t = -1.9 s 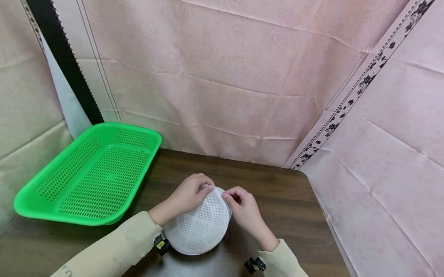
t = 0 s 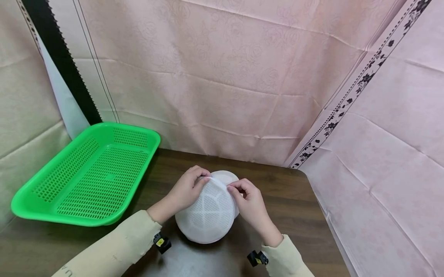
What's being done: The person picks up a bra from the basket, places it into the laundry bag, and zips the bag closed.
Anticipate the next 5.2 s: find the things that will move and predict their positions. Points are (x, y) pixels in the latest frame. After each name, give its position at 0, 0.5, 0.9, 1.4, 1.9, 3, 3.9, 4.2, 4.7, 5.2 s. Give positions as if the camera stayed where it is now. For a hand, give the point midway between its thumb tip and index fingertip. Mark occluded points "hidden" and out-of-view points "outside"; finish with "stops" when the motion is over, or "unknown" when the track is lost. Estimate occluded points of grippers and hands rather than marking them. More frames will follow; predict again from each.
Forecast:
left hand: (209, 179) (206, 176) (216, 183) (217, 189) (215, 189) (212, 184) (208, 179) (206, 177) (217, 187) (216, 191)
right hand: (226, 189) (226, 190) (223, 190) (221, 192) (221, 194) stops

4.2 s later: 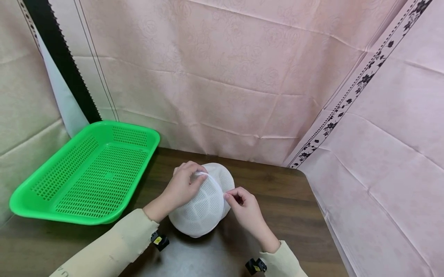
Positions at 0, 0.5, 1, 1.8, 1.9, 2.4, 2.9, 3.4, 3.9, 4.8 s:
white mesh laundry bag: (201, 201) (200, 202) (200, 202) (205, 210) (207, 212) (204, 208) stops
left hand: (205, 176) (217, 186) (215, 190) (218, 187) (218, 186) (213, 187) (210, 185) (209, 183) (209, 183) (217, 190)

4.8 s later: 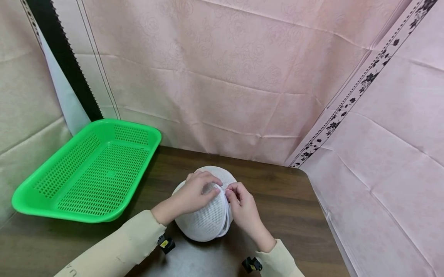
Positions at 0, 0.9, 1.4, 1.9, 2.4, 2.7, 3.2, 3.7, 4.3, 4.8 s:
left hand: (219, 189) (215, 185) (214, 185) (211, 180) (209, 178) (206, 174) (208, 174) (218, 185) stops

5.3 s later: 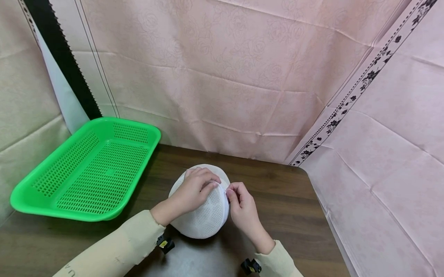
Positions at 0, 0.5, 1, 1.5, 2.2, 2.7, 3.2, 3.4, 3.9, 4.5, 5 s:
white mesh laundry bag: (199, 202) (199, 202) (197, 203) (197, 205) (195, 207) (195, 208) (195, 208) (194, 209) (194, 209) (193, 211) (192, 213)
left hand: (217, 184) (213, 178) (209, 175) (205, 173) (203, 174) (218, 187) (218, 192) (217, 191) (215, 188) (209, 184) (205, 182)

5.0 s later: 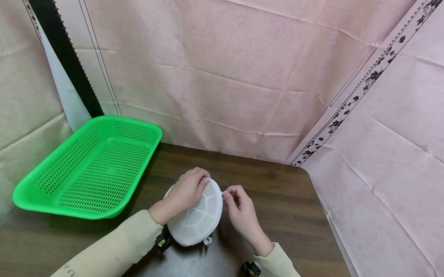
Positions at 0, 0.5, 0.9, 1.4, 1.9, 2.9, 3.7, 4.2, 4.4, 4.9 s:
left hand: (207, 181) (212, 183) (218, 192) (216, 190) (212, 185) (220, 192) (219, 196) (217, 194) (217, 194) (215, 191)

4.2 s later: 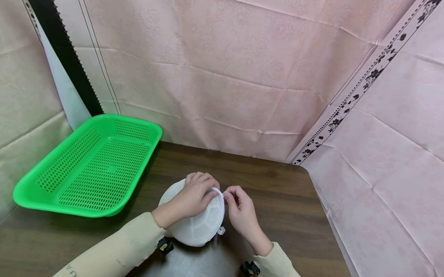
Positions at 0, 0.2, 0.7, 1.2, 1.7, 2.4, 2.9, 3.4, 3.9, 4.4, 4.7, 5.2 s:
left hand: (217, 193) (217, 193) (215, 189) (214, 188) (212, 186) (210, 184) (214, 183) (218, 192) (216, 191) (214, 188) (212, 185) (212, 184)

